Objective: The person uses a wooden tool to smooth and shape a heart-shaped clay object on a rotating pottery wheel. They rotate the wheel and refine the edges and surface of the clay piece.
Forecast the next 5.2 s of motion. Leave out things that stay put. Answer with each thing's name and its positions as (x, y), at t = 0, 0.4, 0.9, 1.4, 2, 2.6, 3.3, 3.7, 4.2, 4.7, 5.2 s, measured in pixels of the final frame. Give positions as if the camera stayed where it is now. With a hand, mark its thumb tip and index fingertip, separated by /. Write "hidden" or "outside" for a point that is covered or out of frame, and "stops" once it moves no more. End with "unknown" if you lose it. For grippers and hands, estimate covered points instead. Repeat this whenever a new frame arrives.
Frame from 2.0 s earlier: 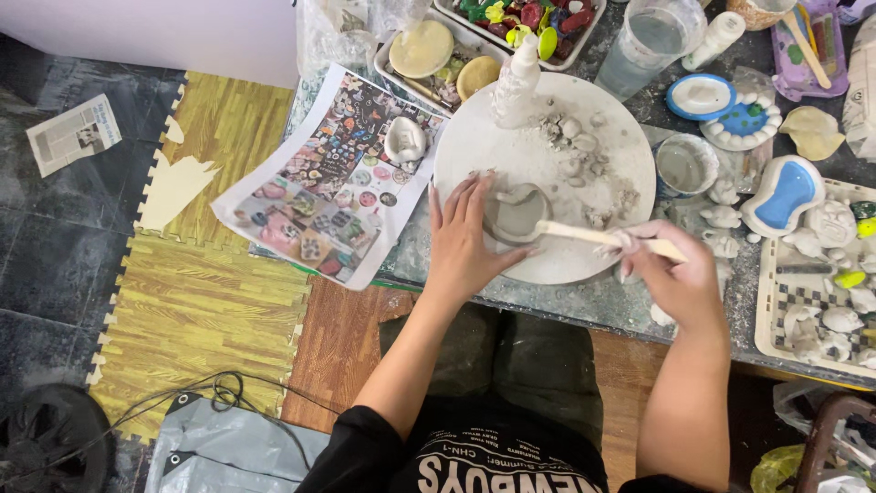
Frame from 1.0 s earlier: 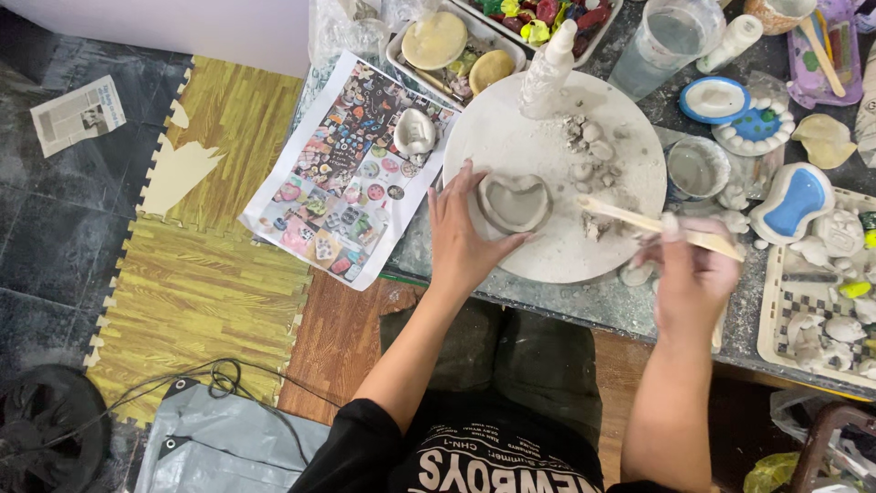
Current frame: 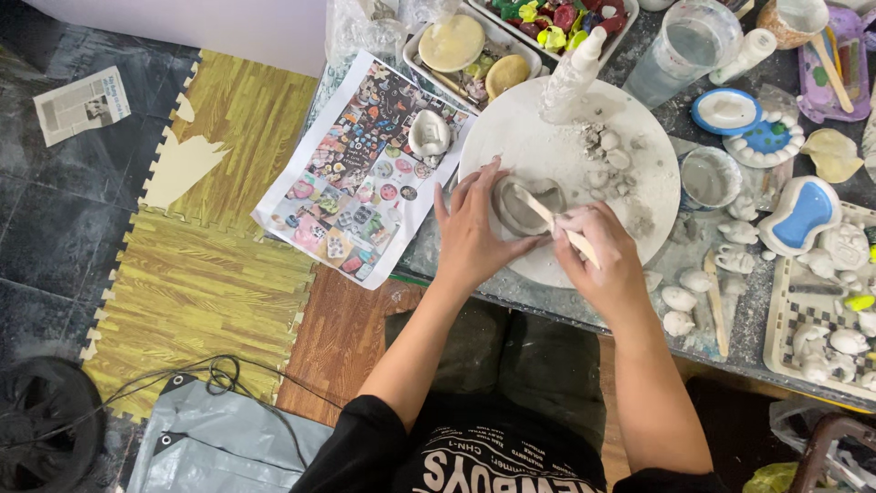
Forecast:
wooden sculpting tool: (558, 226) (651, 242) (676, 261) (671, 256) (652, 263) (700, 249) (653, 238) (569, 212) (564, 213) (563, 216) (563, 223)
left hand: (543, 244)/(493, 159) (541, 246)/(497, 166) (542, 248)/(501, 173) (542, 248)/(502, 176) (542, 246)/(501, 174) (542, 246)/(501, 175) (543, 246)/(500, 173) (546, 249)/(491, 160) stops
right hand: (557, 232)/(565, 223) (650, 238)/(658, 244) (673, 260)/(683, 270) (668, 253)/(673, 268) (648, 268)/(652, 275) (728, 249)/(720, 255) (669, 229)/(667, 241) (575, 223)/(570, 206) (562, 222)/(562, 209) (561, 219)/(562, 210) (558, 224)/(564, 220)

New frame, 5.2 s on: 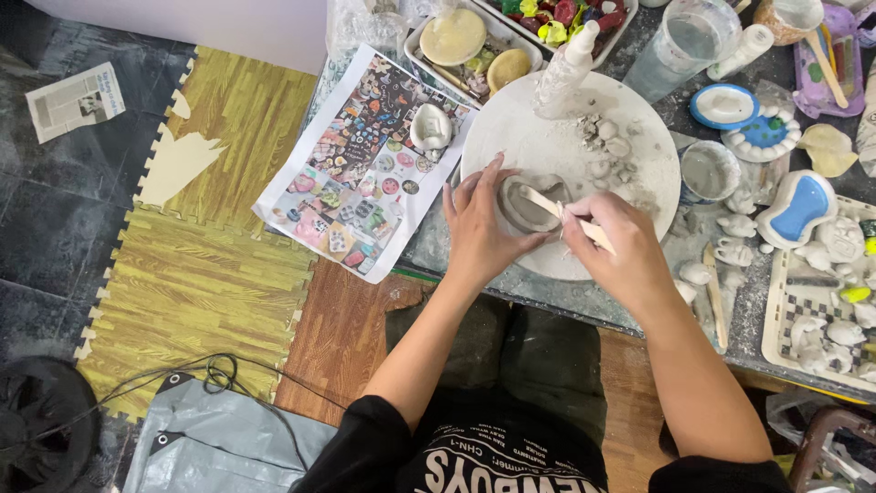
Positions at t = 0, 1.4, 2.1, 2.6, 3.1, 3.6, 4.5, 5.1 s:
wooden sculpting tool: (569, 218) (564, 225) (570, 230) (593, 218) (601, 227) (571, 236) (569, 236) (574, 243)
left hand: (549, 241)/(497, 155) (549, 239)/(501, 155) (553, 239)/(530, 150) (551, 245)/(554, 151) (554, 244)/(541, 141) (554, 241)/(533, 141) stops
right hand: (564, 219)/(570, 215) (562, 224)/(566, 226) (567, 233)/(572, 233) (592, 225)/(594, 211) (600, 228)/(603, 222) (562, 232)/(574, 235) (564, 242)/(575, 241) (565, 240)/(583, 258)

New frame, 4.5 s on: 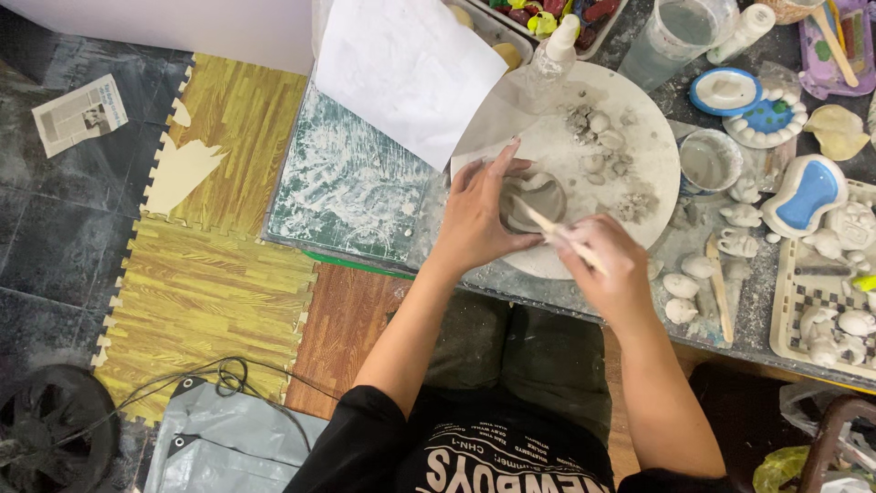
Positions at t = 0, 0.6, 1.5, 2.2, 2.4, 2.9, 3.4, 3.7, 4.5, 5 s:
wooden sculpting tool: (560, 234) (565, 242) (574, 228) (621, 242) (545, 214) (534, 219) (554, 218) (575, 232) (597, 236) (616, 238)
left hand: (543, 243)/(516, 142) (543, 243)/(514, 141) (546, 243)/(515, 143) (512, 244)/(465, 168) (512, 241)/(457, 170) (514, 237)/(442, 162) (514, 239)/(446, 161) (513, 239)/(450, 160) (513, 248)/(478, 164) (517, 247)/(475, 158)
right hand: (555, 241)/(565, 240) (555, 239)/(574, 257) (573, 228)/(590, 238) (616, 236)/(616, 239) (547, 218)/(558, 224) (534, 222)/(546, 223) (551, 226)/(554, 221) (569, 236)/(574, 232) (598, 242)/(599, 236) (622, 239)/(624, 247)

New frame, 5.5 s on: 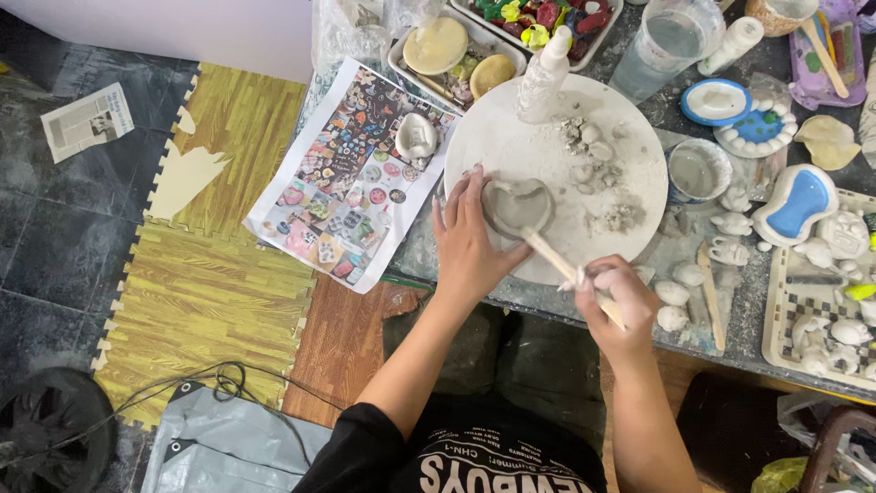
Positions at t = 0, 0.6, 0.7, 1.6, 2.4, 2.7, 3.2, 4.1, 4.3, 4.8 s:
wooden sculpting tool: (575, 278) (581, 243) (580, 260) (590, 241) (604, 218) (586, 212) (551, 226) (544, 220) (548, 224) (539, 220)
left hand: (535, 246)/(475, 168) (546, 237)/(473, 166) (545, 237)/(475, 165) (531, 247)/(519, 150) (529, 246)/(500, 151) (528, 244)/(472, 155) (530, 244)/(473, 152) (526, 243)/(480, 151) (528, 243)/(465, 148) (530, 239)/(469, 148)
right hand: (582, 274)/(594, 284) (585, 246)/(591, 259) (588, 257)/(595, 271) (610, 235)/(586, 247) (603, 226)/(609, 206) (580, 224)/(582, 208) (558, 235)/(560, 225) (548, 232)/(546, 217) (551, 225)/(552, 222) (538, 235)/(541, 226)

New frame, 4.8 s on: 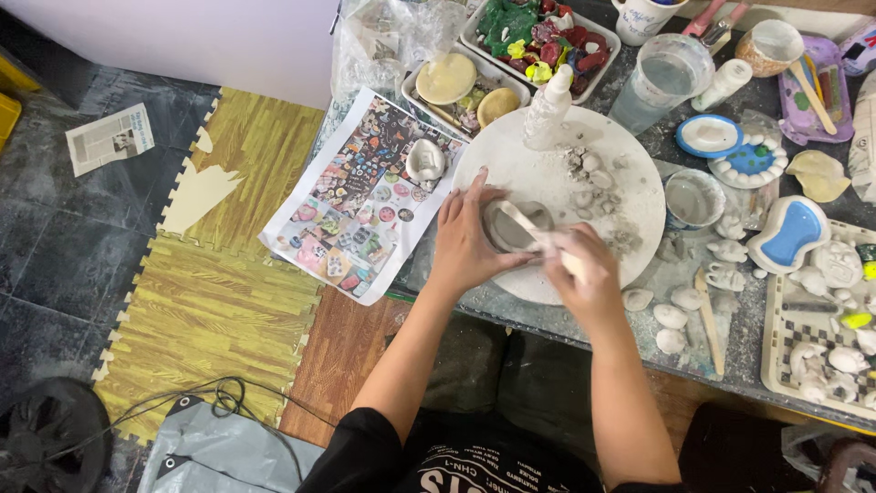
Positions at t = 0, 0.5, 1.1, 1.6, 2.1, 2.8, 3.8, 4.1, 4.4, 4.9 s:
wooden sculpting tool: (545, 241) (583, 243) (560, 249) (555, 252) (556, 253) (555, 178) (551, 173) (552, 174) (547, 186) (548, 187)
left hand: (535, 259)/(480, 171) (536, 261)/(489, 173) (538, 262)/(505, 180) (540, 263)/(508, 181) (540, 262)/(507, 183) (534, 266)/(480, 191) (537, 254)/(468, 181) (539, 254)/(472, 179) (541, 252)/(475, 180) (543, 251)/(480, 180)
right hand: (544, 256)/(546, 247) (588, 242)/(587, 237) (555, 262)/(552, 254) (554, 268)/(549, 254) (560, 271)/(553, 260) (557, 170)/(555, 173) (546, 165)/(542, 171) (550, 169)/(543, 174) (541, 180)/(544, 187) (542, 179)/(545, 190)

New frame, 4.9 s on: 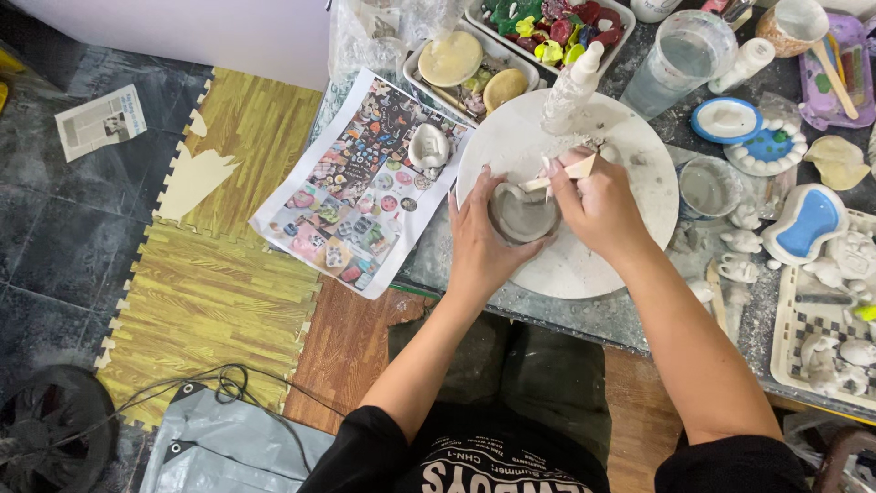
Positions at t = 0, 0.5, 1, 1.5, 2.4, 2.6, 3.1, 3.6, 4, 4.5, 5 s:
wooden sculpting tool: (558, 174) (566, 173) (562, 184) (635, 190) (653, 222) (652, 230) (600, 232) (605, 230) (601, 230) (615, 223) (593, 223)
left hand: (550, 240)/(485, 167) (552, 240)/(489, 171) (550, 239)/(487, 170) (567, 227)/(496, 167) (549, 193)/(552, 154) (549, 193)/(550, 161) (556, 179)/(570, 167) (543, 168)/(556, 153) (522, 203)/(525, 175) (523, 200)/(529, 179) (508, 190)/(515, 166)
right hand: (551, 166)/(555, 177) (558, 167)/(563, 179) (561, 167)/(565, 179) (641, 170)/(621, 183) (647, 216)/(642, 215) (649, 223)/(644, 223) (594, 237)/(590, 225) (600, 231)/(600, 220) (587, 255)/(596, 220) (625, 242)/(628, 219) (590, 237)/(601, 201)

